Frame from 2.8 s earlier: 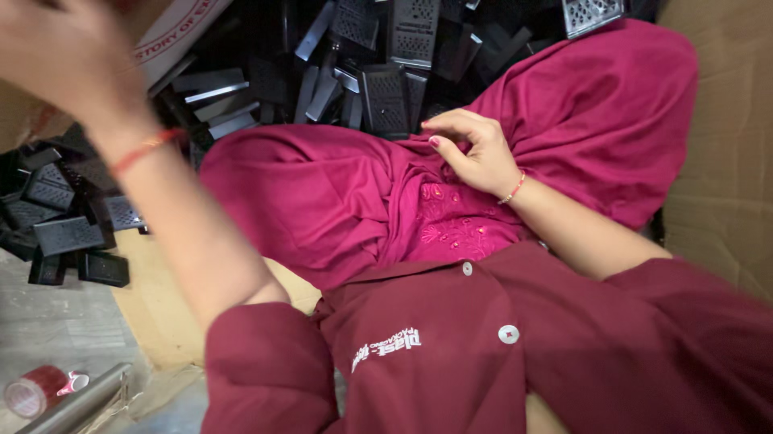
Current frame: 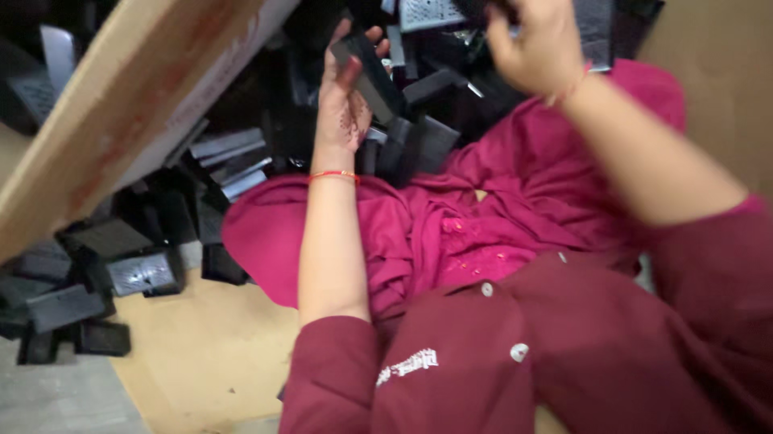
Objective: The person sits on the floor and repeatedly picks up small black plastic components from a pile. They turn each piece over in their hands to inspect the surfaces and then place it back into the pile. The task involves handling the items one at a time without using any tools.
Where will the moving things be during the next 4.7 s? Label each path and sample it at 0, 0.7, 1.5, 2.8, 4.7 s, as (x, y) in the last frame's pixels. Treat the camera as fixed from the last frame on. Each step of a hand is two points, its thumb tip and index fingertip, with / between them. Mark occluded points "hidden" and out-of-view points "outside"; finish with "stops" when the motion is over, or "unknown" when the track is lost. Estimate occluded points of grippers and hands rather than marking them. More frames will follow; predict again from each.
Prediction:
black plastic case half: (370, 76) (463, 133) (439, 148) hidden hidden
black plastic case half: hidden (493, 138) (457, 157) hidden hidden
left hand: (352, 62)/(346, 21) (483, 179)/(466, 96) (453, 173)/(434, 122) (12, 44)/(9, 55) (367, 87)/(387, 52)

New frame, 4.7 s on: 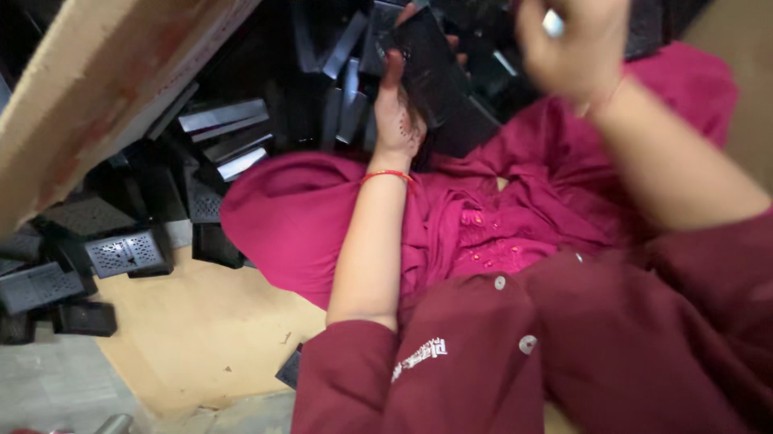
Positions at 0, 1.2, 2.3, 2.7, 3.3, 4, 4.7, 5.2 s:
black plastic case half: (430, 66) (453, 124) hidden hidden hidden hidden hidden hidden
black plastic case half: hidden hidden hidden hidden hidden (380, 71) (391, 60) (452, 110)
left hand: (390, 55)/(412, 11) (470, 158)/(452, 94) (137, 143)/(45, 168) unknown
right hand: (535, 15)/outside (489, 166)/(473, 120) (475, 148)/(467, 137) (471, 147)/(463, 141) (476, 137)/(479, 101) unknown

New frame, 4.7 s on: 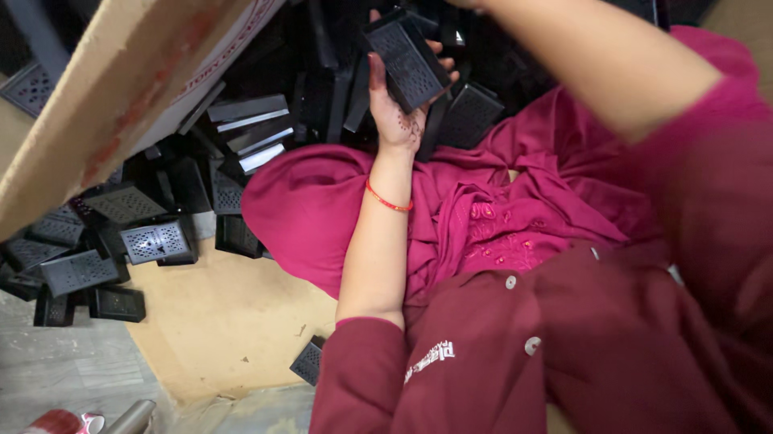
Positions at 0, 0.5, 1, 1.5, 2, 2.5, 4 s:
black plastic case half: (407, 60) (464, 105) (482, 129) (477, 133) (470, 119) (468, 119) hidden
black plastic case half: hidden (519, 101) (520, 134) (509, 127) (499, 123) (491, 128) hidden
left hand: (366, 61)/(395, 26) (437, 89)/(469, 48) (502, 160)/(480, 82) (488, 164)/(471, 87) (492, 157)/(471, 84) (486, 158)/(471, 88) (84, 52)/(78, 54)

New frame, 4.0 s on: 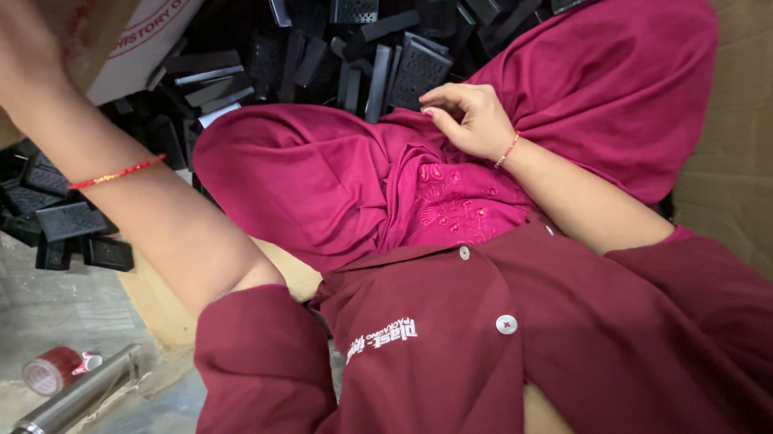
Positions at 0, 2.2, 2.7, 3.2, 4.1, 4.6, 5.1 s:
black plastic case half: hidden hidden hidden hidden (346, 10) (362, 2) (377, 7)
left hand: (46, 6)/(44, 9) outside outside (389, 1)/outside (305, 1)/outside outside outside

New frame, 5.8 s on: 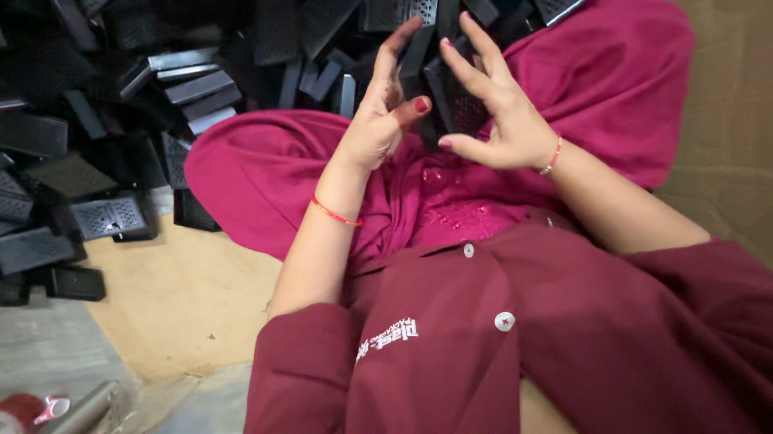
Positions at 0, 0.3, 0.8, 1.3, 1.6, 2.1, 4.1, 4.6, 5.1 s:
black plastic case half: (417, 70) (430, 98) (421, 84) (422, 90) (422, 90) (421, 95) hidden hidden hidden
black plastic case half: (454, 92) (470, 90) (440, 85) (436, 91) (435, 94) (435, 99) hidden hidden hidden
left hand: (433, 107)/(414, 28) (436, 118)/(424, 47) (440, 126)/(424, 52) (440, 131)/(424, 62) (442, 132)/(423, 65) (439, 131)/(420, 68) (283, 30)/(239, 7) (324, 30)/outside (322, 5)/outside
right hand: (446, 138)/(446, 49) (463, 130)/(464, 52) (447, 121)/(437, 75) (454, 123)/(441, 82) (453, 124)/(438, 85) (448, 131)/(430, 86) (421, 104)/(413, 91) unknown

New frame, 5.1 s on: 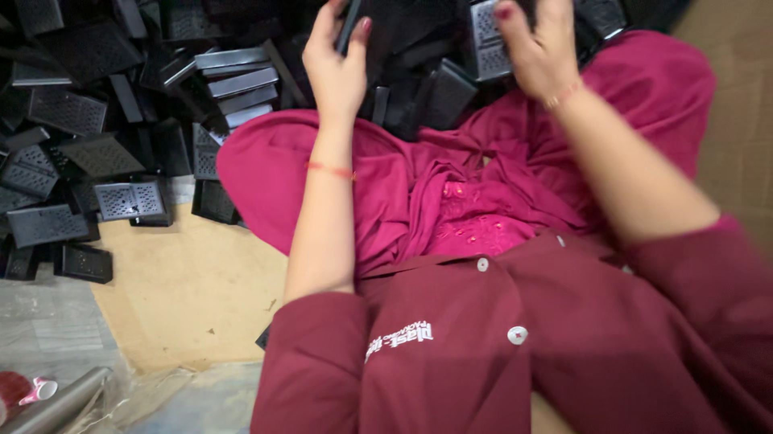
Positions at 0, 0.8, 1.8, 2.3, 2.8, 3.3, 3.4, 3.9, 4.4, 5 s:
black plastic case half: (350, 24) (455, 121) (456, 112) (450, 95) (454, 94) (452, 96) (452, 96) (450, 116) (449, 97) (455, 114)
black plastic case half: (522, 14) (498, 114) (476, 109) (476, 120) (478, 112) (473, 114) (472, 114) (488, 111) (474, 115) (471, 105)
left hand: (367, 24)/(352, 2) (441, 111)/(454, 87) (475, 138)/(450, 74) (472, 136)/(447, 80) (455, 124)/(438, 79) (456, 128)/(441, 77) (457, 126)/(440, 77) (444, 124)/(434, 77) (457, 120)/(440, 84) (434, 104)/(431, 83)
right hand: (503, 13)/outside (506, 137)/(494, 92) (490, 131)/(485, 95) (482, 137)/(478, 98) (484, 136)/(484, 90) (480, 136)/(481, 92) (481, 137)/(480, 92) (493, 132)/(495, 88) (484, 134)/(479, 95) (475, 141)/(488, 103)

